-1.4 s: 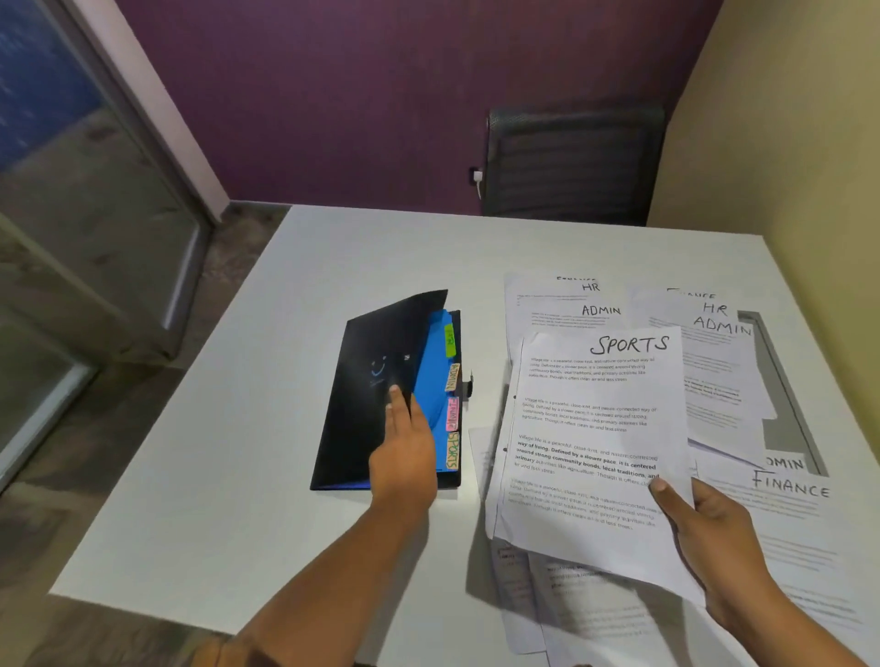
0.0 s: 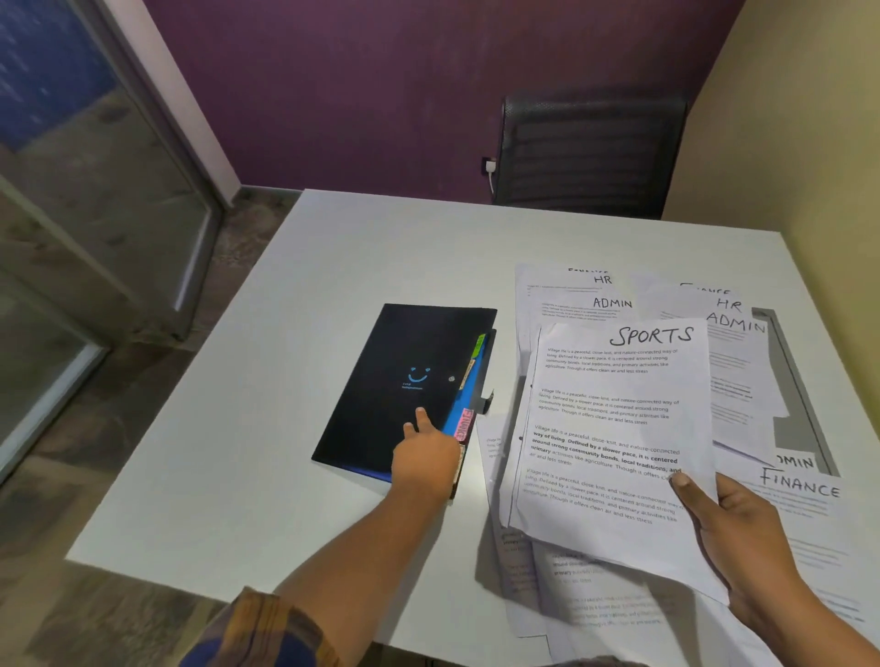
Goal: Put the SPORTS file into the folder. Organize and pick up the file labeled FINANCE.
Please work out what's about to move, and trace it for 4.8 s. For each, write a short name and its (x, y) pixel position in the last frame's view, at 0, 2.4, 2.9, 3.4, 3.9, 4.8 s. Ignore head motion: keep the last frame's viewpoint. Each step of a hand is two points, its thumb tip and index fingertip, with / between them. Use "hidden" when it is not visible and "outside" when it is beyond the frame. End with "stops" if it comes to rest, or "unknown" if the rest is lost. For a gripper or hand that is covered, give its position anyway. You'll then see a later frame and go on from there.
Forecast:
black folder with smiley: (406, 392) (386, 369) (389, 367) (401, 370) (404, 394) (404, 394)
papers labeled SPORTS: (615, 440) (438, 347) (426, 338) (439, 350) hidden hidden
sheet labeled FINANCE: (626, 605) (626, 605) (626, 605) (626, 605) (626, 605) (695, 550)
sheet labeled FINANCE: (804, 543) (804, 543) (804, 543) (804, 543) (804, 543) (833, 573)
left hand: (436, 476)/(433, 440) (411, 434)/(421, 437) (439, 428)/(405, 402) (429, 415)/(417, 391) (482, 481)/(472, 438) (599, 548)/(541, 531)
right hand: (675, 475)/(665, 466) (481, 367)/(484, 386) (433, 340)/(449, 339) (464, 365)/(477, 378) (656, 531)/(651, 535) (856, 597)/outside

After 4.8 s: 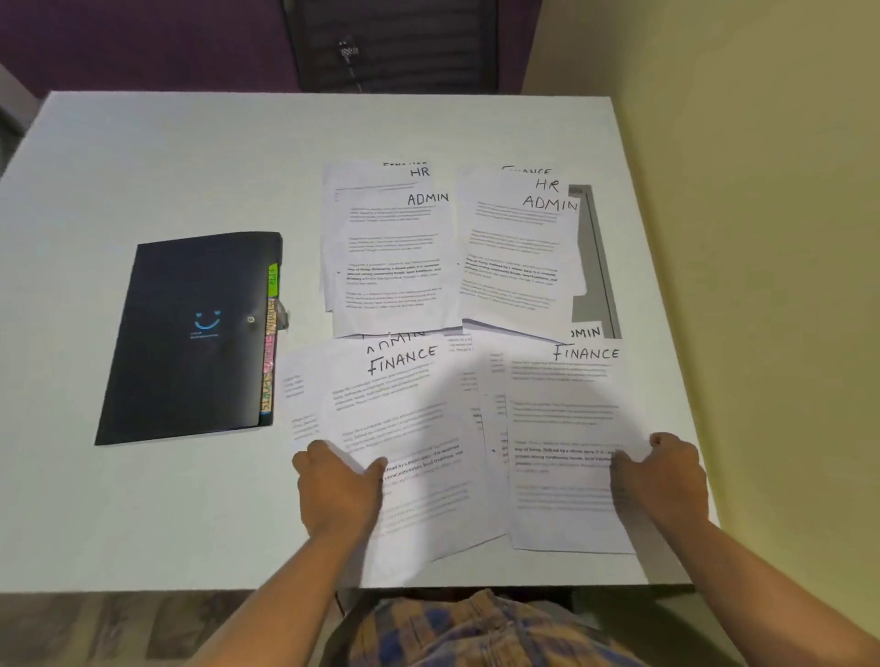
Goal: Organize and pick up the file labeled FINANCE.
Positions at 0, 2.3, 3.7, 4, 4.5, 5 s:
sheet labeled FINANCE: (410, 454) (402, 417) hidden hidden hidden hidden
sheet labeled FINANCE: (567, 443) (376, 405) (385, 195) (387, 182) (388, 182) (387, 195)
sheet labeled FINANCE: (523, 172) (523, 172) (523, 172) (517, 169) (516, 154) (502, 168)
left hand: (388, 458)/(334, 453) (382, 427)/(393, 412) (362, 286)/(373, 293) (367, 282)/(375, 291) (368, 289)/(378, 290) (367, 295)/(374, 292)
right hand: (615, 453)/(654, 442) (477, 434)/(479, 409) (550, 268)/(571, 283) (541, 276)/(553, 283) (548, 253)/(563, 246) (554, 241)/(565, 250)

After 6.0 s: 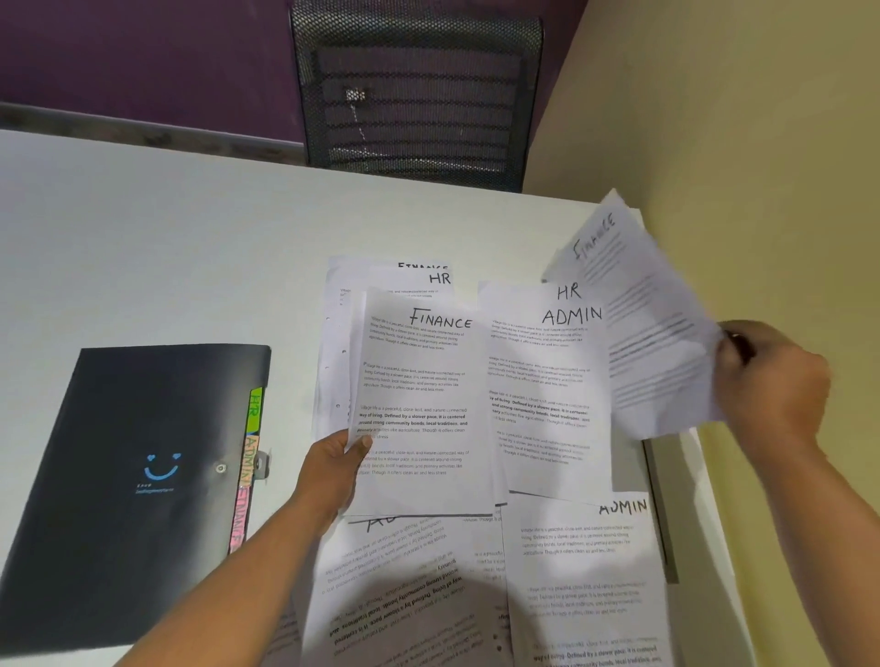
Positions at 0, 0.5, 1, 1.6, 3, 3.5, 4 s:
sheet labeled FINANCE: hidden hidden (435, 317) (542, 280) (574, 304) (600, 291) (586, 296)
sheet labeled FINANCE: (424, 402) (381, 403) (435, 335) (529, 298) (555, 321) (574, 307) (565, 316)
sheet labeled FINANCE: (646, 330) (507, 401) (469, 467) (529, 415) (548, 444) (560, 432) (547, 436)
sheet labeled FINANCE in bold: (417, 264) (417, 264) (417, 264) (417, 264) (348, 343) (365, 324) (325, 316)
sheet labeled ADMIN: (397, 385) (397, 385) (397, 385) (397, 385) (414, 384) (422, 378) (432, 381)
left hand: (369, 439)/(379, 432) (364, 445)/(375, 431) (396, 499)/(400, 464) (380, 391)/(341, 396) (361, 397)/(357, 388) (370, 387)/(363, 398) (315, 363)/(321, 353)
right hand: (727, 341)/(718, 328) (592, 446)/(590, 446) (511, 459)/(503, 442) (560, 432)/(561, 414) (576, 461)/(579, 438) (591, 447)/(596, 421) (581, 456)/(584, 436)

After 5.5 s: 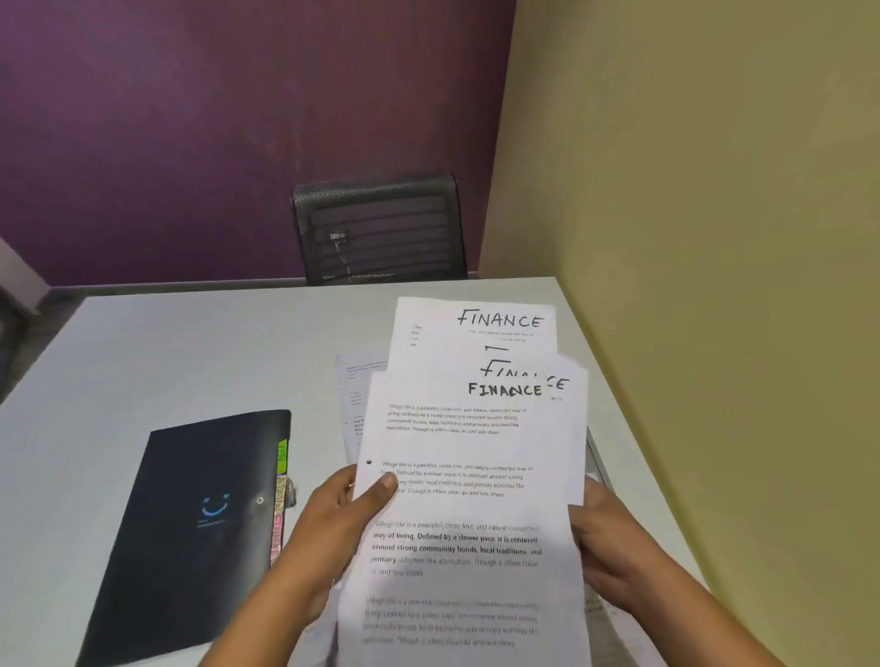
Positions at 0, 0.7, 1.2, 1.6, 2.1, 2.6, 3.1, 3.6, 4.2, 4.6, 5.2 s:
sheet labeled FINANCE: (474, 327) (427, 314) (375, 288) (335, 319) (361, 459) (360, 492) (395, 358) (458, 497) hidden hidden hidden
sheet labeled FINANCE: (474, 353) (438, 353) (437, 333) (450, 347) (414, 488) (395, 512) (415, 409) hidden hidden hidden hidden
sheet labeled FINANCE: (509, 371) (467, 378) (495, 380) (494, 391) (444, 506) (411, 524) (418, 432) hidden hidden hidden hidden
sheet labeled FINANCE in bold: (470, 523) (447, 551) (433, 554) (445, 560) (438, 648) (438, 649) (441, 535) (447, 567) (449, 567) (436, 545) (424, 557)
left hand: (399, 484)/(392, 472) (392, 548)/(381, 506) (390, 554)/(379, 507) (393, 580)/(385, 508) (386, 606)/(392, 576) (369, 614)/(374, 581) (364, 538)/(370, 518) (400, 581)/(377, 530) (400, 564)/(393, 532) (393, 551)/(384, 533) (372, 575)/(365, 551)
right hand: (522, 524)/(508, 479) (536, 479)/(539, 485) (546, 513)/(533, 471) (537, 535)/(525, 476) (485, 600)/(494, 621) (474, 615)/(465, 601) (491, 521)/(491, 506) (477, 565)/(488, 550) (480, 560)/(484, 557) (474, 549)/(483, 492) (469, 574)/(457, 558)

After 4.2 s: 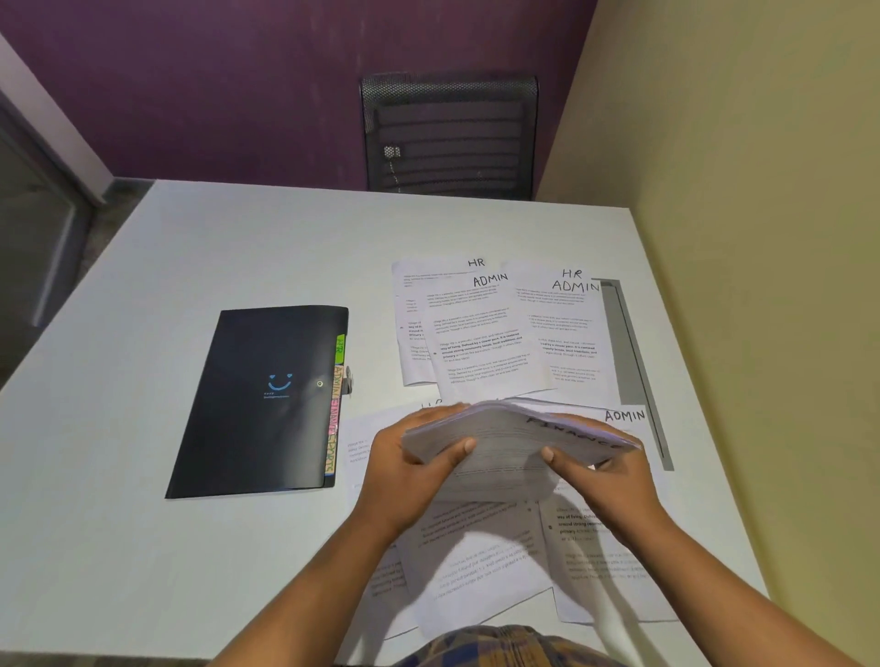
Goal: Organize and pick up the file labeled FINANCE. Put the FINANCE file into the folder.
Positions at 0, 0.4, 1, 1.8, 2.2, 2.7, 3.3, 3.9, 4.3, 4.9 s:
black folder with smiley: (265, 397) (265, 397) (265, 397) (265, 397) (265, 397) (265, 397) (255, 393) (250, 386) (241, 391) (224, 391)
sheet labeled FINANCE in bold: (512, 451) (500, 431) (485, 441) (453, 422) (457, 428) (451, 431) (457, 450) (409, 383) (342, 349) (276, 371)
left hand: (470, 437)/(468, 407) (465, 425)/(459, 407) (435, 449)/(431, 426) (414, 455)/(414, 443) (404, 447)/(411, 442) (320, 444)/(321, 446) (296, 487)/(314, 431) (253, 462)/(255, 413) (271, 466)/(268, 409) (233, 457)/(239, 400)
right hand: (542, 450)/(550, 446) (538, 439)/(554, 389) (527, 462)/(521, 444) (513, 469)/(501, 461) (518, 453)/(497, 441) (511, 460)/(499, 453) (514, 487)/(500, 478) (466, 415)/(454, 408) (398, 364)/(386, 363) (325, 383)/(319, 409)

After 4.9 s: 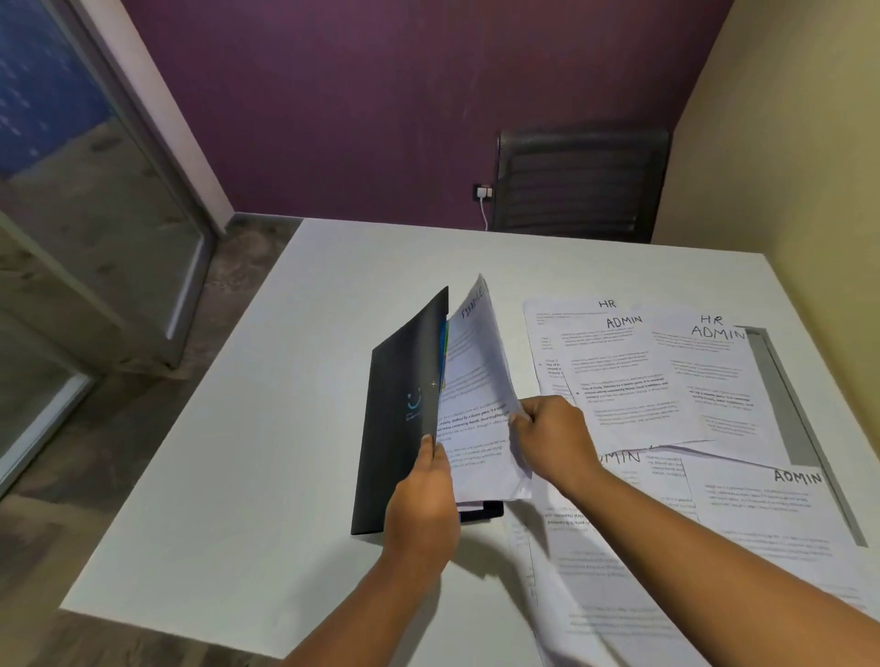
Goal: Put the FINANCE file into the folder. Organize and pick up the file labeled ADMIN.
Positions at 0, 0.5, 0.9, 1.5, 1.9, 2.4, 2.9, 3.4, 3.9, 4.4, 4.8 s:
black folder with smiley: (406, 415) (410, 410) (413, 412) (421, 436) stops
sheet labeled FINANCE in bold: (478, 402) (456, 392) (456, 386) hidden hidden hidden hidden hidden hidden hidden hidden
sheet labeled ADMIN: (612, 564) (612, 564) (612, 564) (612, 564) (612, 564) (612, 564) (612, 564) (612, 564) (620, 552) (637, 563) (603, 542)
sheet labeled ADMIN: (777, 543) (777, 543) (777, 543) (777, 543) (777, 543) (777, 543) (777, 543) (777, 543) (794, 578) (805, 584) (832, 584)
left hand: (430, 480)/(430, 426) (439, 478)/(430, 426) (439, 475)/(428, 423) (500, 525)/(490, 482) (528, 560)/(490, 484) (521, 564)/(510, 521) (531, 560)/(533, 542) (577, 548)/(539, 517) (613, 565)/(552, 530) (580, 550)/(583, 569) (550, 533)/(564, 545)
right hand: (521, 417)/(527, 442) (476, 425)/(478, 432) (458, 457)/(469, 436) (649, 517)/(672, 548) (765, 598)/(776, 585) (775, 616)/(785, 550) (776, 620)/(785, 552) (770, 613)/(789, 584) (837, 613)/(866, 620) (865, 631)/outside outside

